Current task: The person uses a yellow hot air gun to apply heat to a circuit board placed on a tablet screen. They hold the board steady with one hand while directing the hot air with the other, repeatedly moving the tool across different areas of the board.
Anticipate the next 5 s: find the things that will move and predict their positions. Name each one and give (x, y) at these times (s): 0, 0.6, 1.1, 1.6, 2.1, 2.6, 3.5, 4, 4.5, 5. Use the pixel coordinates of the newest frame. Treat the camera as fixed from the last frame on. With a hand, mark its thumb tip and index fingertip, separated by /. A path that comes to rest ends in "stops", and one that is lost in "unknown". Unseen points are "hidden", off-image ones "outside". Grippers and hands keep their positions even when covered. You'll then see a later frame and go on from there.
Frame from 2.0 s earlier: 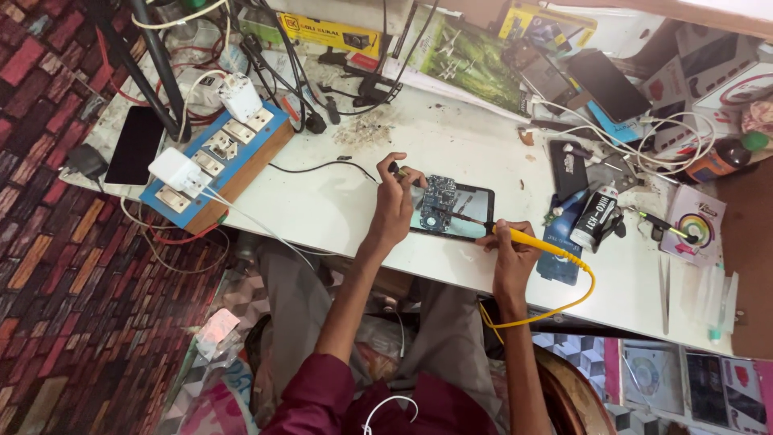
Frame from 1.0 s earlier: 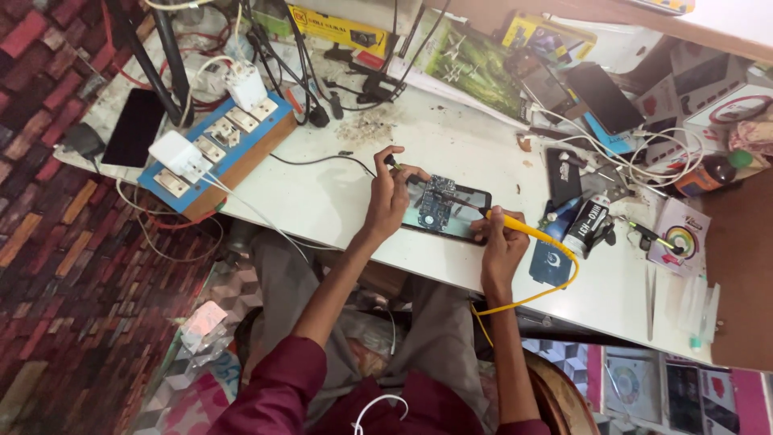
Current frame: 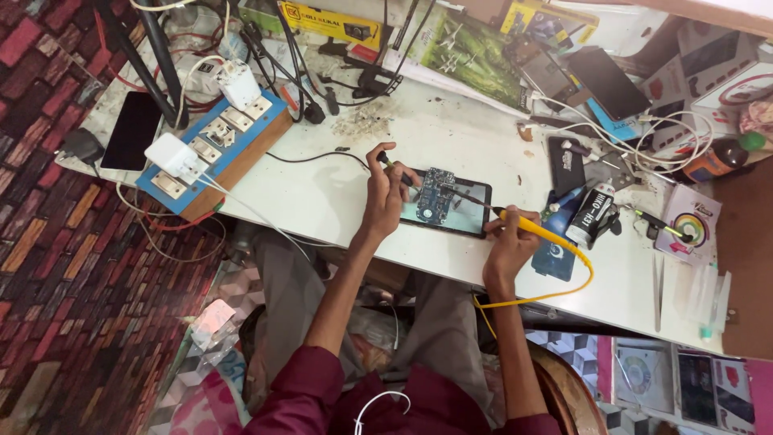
yellow soldering iron: (523, 224) (524, 227) (529, 227) (520, 217) (515, 216) (518, 215) (511, 216) (511, 213) (515, 218) (520, 225)
left hand: (398, 163)/(396, 147) (396, 163)/(394, 145) (396, 162)/(397, 147) (402, 165)/(402, 144) (401, 164)/(401, 144) (403, 165)/(400, 141) (402, 166)/(394, 131) (404, 166)/(397, 132) stops
right hand: (513, 207)/(510, 216) (514, 211)/(513, 219) (519, 211)/(520, 223) (511, 199)/(502, 209) (503, 199)/(495, 209) (508, 199)/(500, 207) (501, 199)/(492, 208) (500, 198)/(493, 204) (507, 201)/(501, 208) (510, 205)/(509, 217)

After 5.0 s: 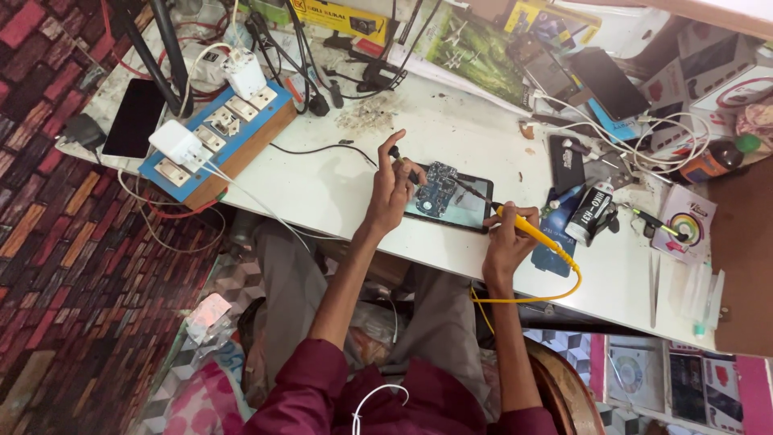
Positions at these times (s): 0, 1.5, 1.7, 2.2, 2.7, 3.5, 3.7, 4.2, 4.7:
yellow soldering iron: (519, 222) (519, 214) (519, 215) (515, 215) (508, 168) (498, 140) (501, 140) (495, 156) (489, 155)
right hand: (510, 203)/(508, 215) (510, 198)/(503, 209) (512, 198)/(504, 210) (504, 198)/(500, 210) (489, 157)/(497, 177) (468, 140)/(479, 149) (472, 136)/(482, 152) (469, 141)/(483, 159) (471, 144)/(474, 166)

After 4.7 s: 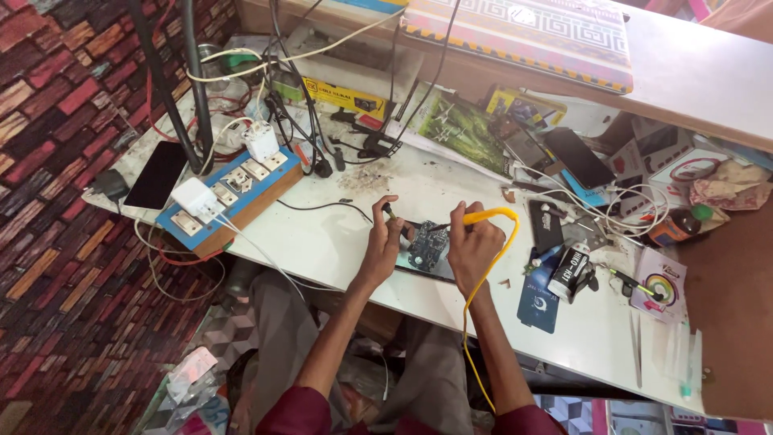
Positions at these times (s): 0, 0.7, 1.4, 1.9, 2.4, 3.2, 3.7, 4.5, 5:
yellow soldering iron: (476, 216) (485, 215) (507, 262) (508, 266) (510, 267) (517, 283) (513, 277) (508, 276) (503, 279)
right hand: (459, 206)/(462, 226) (465, 206)/(459, 222) (492, 248)/(497, 243) (486, 254)/(492, 241) (496, 252)/(489, 247) (522, 268)/(498, 269) (537, 275)/(515, 269) (495, 257)/(499, 274) (492, 259)/(495, 273)

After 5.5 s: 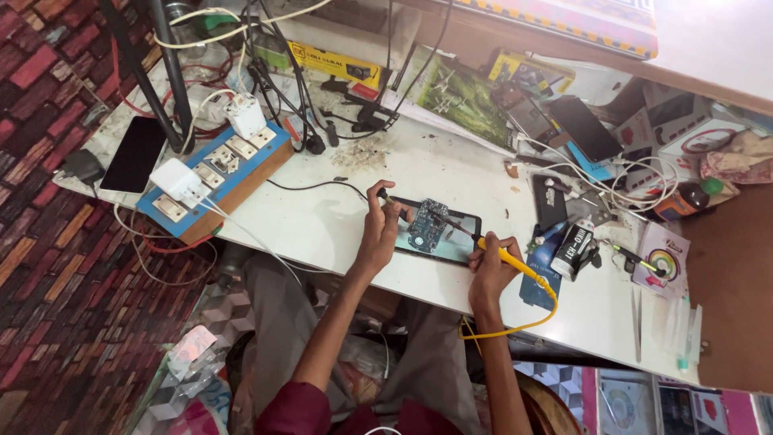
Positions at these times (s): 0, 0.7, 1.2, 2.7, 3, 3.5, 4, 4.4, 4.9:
right hand: (491, 233)/(492, 249) (491, 233)/(493, 231) (490, 233)/(483, 240) (493, 231)/(488, 240) (494, 233)/(490, 241) (493, 236)/(494, 248) (498, 237)/(500, 248) (493, 234)/(493, 245) (491, 237)/(489, 245)

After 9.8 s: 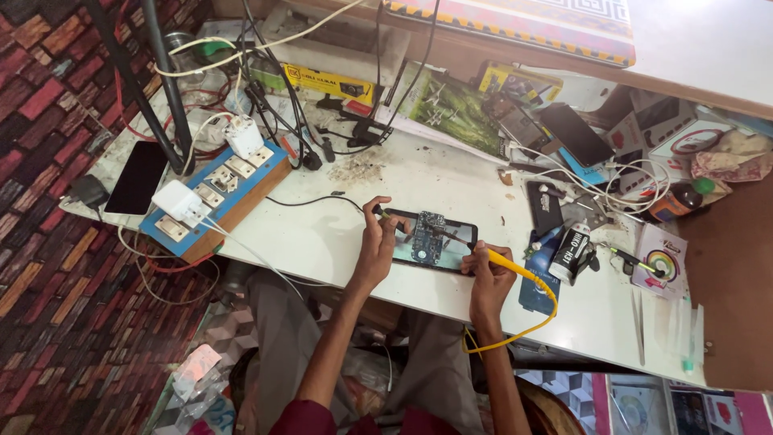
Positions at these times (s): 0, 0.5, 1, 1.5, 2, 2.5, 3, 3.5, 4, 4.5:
yellow soldering iron: (494, 256) (503, 255) (509, 253) (517, 251) (514, 252) (516, 256) (504, 249) (516, 255) (509, 254) (496, 246)
right hand: (482, 245)/(478, 250) (491, 247)/(489, 245) (499, 237)/(491, 242) (524, 243)/(507, 234) (515, 238)/(502, 242) (523, 244)/(505, 246) (494, 241)/(497, 231) (515, 245)/(502, 242) (502, 237)/(492, 237) (482, 241)/(489, 229)

